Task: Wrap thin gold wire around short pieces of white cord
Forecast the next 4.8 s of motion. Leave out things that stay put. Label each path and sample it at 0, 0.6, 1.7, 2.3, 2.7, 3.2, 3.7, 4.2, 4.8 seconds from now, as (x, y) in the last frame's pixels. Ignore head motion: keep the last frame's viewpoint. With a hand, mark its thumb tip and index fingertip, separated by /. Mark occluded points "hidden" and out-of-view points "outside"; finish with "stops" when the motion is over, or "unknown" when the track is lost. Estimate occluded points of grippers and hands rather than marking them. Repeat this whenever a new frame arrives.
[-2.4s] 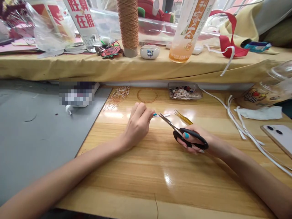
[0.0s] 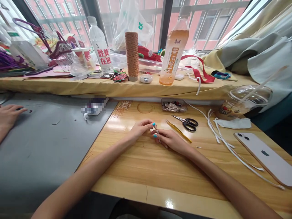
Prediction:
yellow tweezers: (179, 131) (173, 125) (171, 133) (172, 134) (172, 134) (171, 136) (168, 145) (169, 144) (167, 140)
short wire-wrapped white cord bundle: (157, 131) (152, 134) (154, 124) (154, 124) (154, 124) (155, 126) (160, 132) (161, 129) (157, 131)
left hand: (155, 124)/(155, 127) (152, 126)/(151, 130) (154, 126)/(157, 125) (155, 130)/(157, 128) (155, 130)/(157, 129) (155, 131)/(155, 131) (159, 136)/(161, 135) (160, 139)/(160, 135) (157, 137)/(157, 138)
right hand: (155, 134)/(154, 140) (171, 127)/(174, 122) (173, 132)/(164, 127) (172, 134)/(160, 129) (170, 134)/(160, 130) (168, 136)/(163, 136) (164, 144)/(171, 149) (165, 142)/(173, 148) (166, 139)/(161, 141)

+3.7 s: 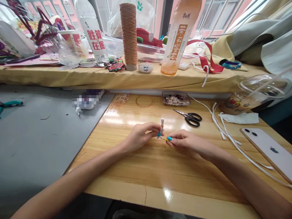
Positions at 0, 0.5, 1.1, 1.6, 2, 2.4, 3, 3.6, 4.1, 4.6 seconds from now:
yellow tweezers: (168, 141) (170, 140) (168, 136) (171, 134) (168, 137) (171, 134) (164, 142) (166, 134) (163, 133) (162, 136)
short wire-wrapped white cord bundle: (161, 128) (162, 125) (158, 127) (158, 125) (158, 129) (158, 123) (157, 132) (152, 123) (150, 122) (153, 123)
left hand: (160, 132)/(162, 132) (161, 136)/(161, 131) (158, 134)/(158, 135) (158, 133)/(158, 131) (159, 135)/(158, 132) (157, 122)/(157, 129) (158, 132)/(161, 135) (154, 124)/(154, 131) (153, 122)/(154, 129) (156, 125)/(156, 131)
right hand: (166, 141)/(174, 147) (167, 140)/(175, 146) (168, 136)/(162, 137) (170, 133)/(169, 134) (169, 135)/(165, 140) (171, 133)/(170, 134) (166, 139)/(165, 147) (167, 135)/(162, 135) (167, 135)/(160, 129) (166, 136)/(162, 137)

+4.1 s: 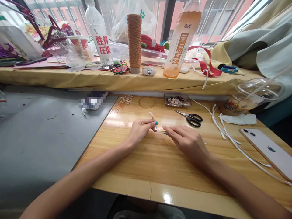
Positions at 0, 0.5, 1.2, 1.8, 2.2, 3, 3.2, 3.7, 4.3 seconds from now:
yellow tweezers: (167, 131) (166, 135) (166, 134) (166, 133) (166, 134) (172, 138) (173, 138) (175, 140) (172, 134)
short wire-wrapped white cord bundle: (154, 122) (157, 123) (156, 123) (155, 123) (156, 124) (166, 129) (167, 128) (164, 128) (158, 129)
left hand: (157, 122)/(158, 129) (160, 124)/(159, 131) (158, 124)/(159, 131) (158, 123)/(159, 130) (159, 124)/(159, 131) (166, 134)/(168, 133) (165, 134)/(169, 133) (162, 131)/(165, 132) (161, 124)/(161, 130)
right hand: (170, 134)/(163, 129) (170, 135)/(166, 136) (170, 135)/(164, 131) (171, 135)/(163, 131) (170, 135)/(167, 135) (172, 137)/(179, 143) (172, 140)/(183, 142) (168, 131)/(169, 141) (170, 135)/(167, 134)

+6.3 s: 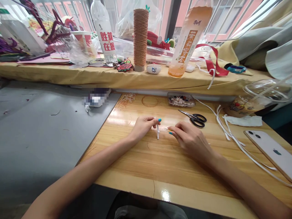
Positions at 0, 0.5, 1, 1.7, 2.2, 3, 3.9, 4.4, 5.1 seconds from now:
yellow tweezers: (171, 130) (166, 134) (163, 134) (178, 127) (178, 126) (169, 132) (166, 132) (167, 135) (168, 139)
short wire-wrapped white cord bundle: (158, 129) (158, 128) (154, 122) (162, 127) (162, 128) (155, 126) (156, 127) (158, 130) (162, 132)
left hand: (161, 119)/(159, 126) (161, 119)/(156, 127) (156, 113)/(156, 119) (165, 123)/(165, 127) (164, 120)/(163, 128) (158, 112)/(156, 121) (159, 114)/(157, 122) (162, 117)/(161, 125) (169, 129)/(169, 133)
right hand: (173, 132)/(170, 130) (165, 136)/(160, 129) (164, 139)/(165, 139) (163, 131)/(161, 135) (164, 136)/(160, 138) (175, 134)/(166, 130) (174, 136)/(167, 130) (175, 136)/(169, 134) (170, 135)/(171, 144)

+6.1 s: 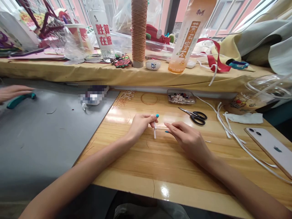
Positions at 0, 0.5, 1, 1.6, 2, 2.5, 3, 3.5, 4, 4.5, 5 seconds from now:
yellow tweezers: (168, 129) (168, 131) (167, 131) (167, 130) (166, 130) (169, 130) (174, 140) (169, 130) stops
short wire-wrapped white cord bundle: (155, 128) (156, 128) (155, 129) (156, 127) (155, 127) (156, 128) (165, 130) (154, 131) (154, 130) stops
left hand: (159, 114)/(158, 123) (161, 116)/(160, 124) (160, 116)/(160, 124) (160, 116)/(159, 122) (161, 116)/(159, 123) (162, 118)/(161, 124) (172, 132)/(169, 135) (160, 116)/(159, 126) (159, 115)/(158, 124) stops
right hand: (172, 132)/(163, 125) (169, 133)/(166, 130) (168, 134)/(167, 132) (169, 131)/(167, 131) (167, 132)/(165, 127) (168, 130)/(167, 131) (168, 133)/(173, 145) (170, 132)/(165, 130) (170, 130)/(164, 123) (171, 131)/(163, 125) (172, 131)/(165, 123)

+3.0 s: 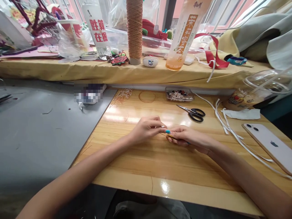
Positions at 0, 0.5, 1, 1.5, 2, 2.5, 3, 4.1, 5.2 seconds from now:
yellow tweezers: (172, 137) (167, 128) (166, 125) (166, 126) (166, 126) (164, 127) (163, 127) (165, 131) (169, 128)
short wire-wrapped white cord bundle: (163, 128) (152, 129) (152, 128) (152, 127) (152, 126) (152, 127) (151, 127) (162, 127) (158, 125)
left hand: (169, 129)/(167, 133) (158, 114)/(157, 124) (157, 112)/(156, 122) (158, 113)/(157, 122) (158, 113)/(157, 121) (159, 114)/(158, 122) (157, 112)/(157, 121) (164, 123)/(163, 129) (160, 115)/(159, 120)
right hand: (165, 131)/(172, 143) (168, 129)/(163, 127) (168, 128)/(161, 121) (169, 129)/(161, 123) (170, 128)/(163, 121) (168, 130)/(165, 128) (167, 129)/(163, 124) (166, 130)/(166, 136) (170, 131)/(163, 126)

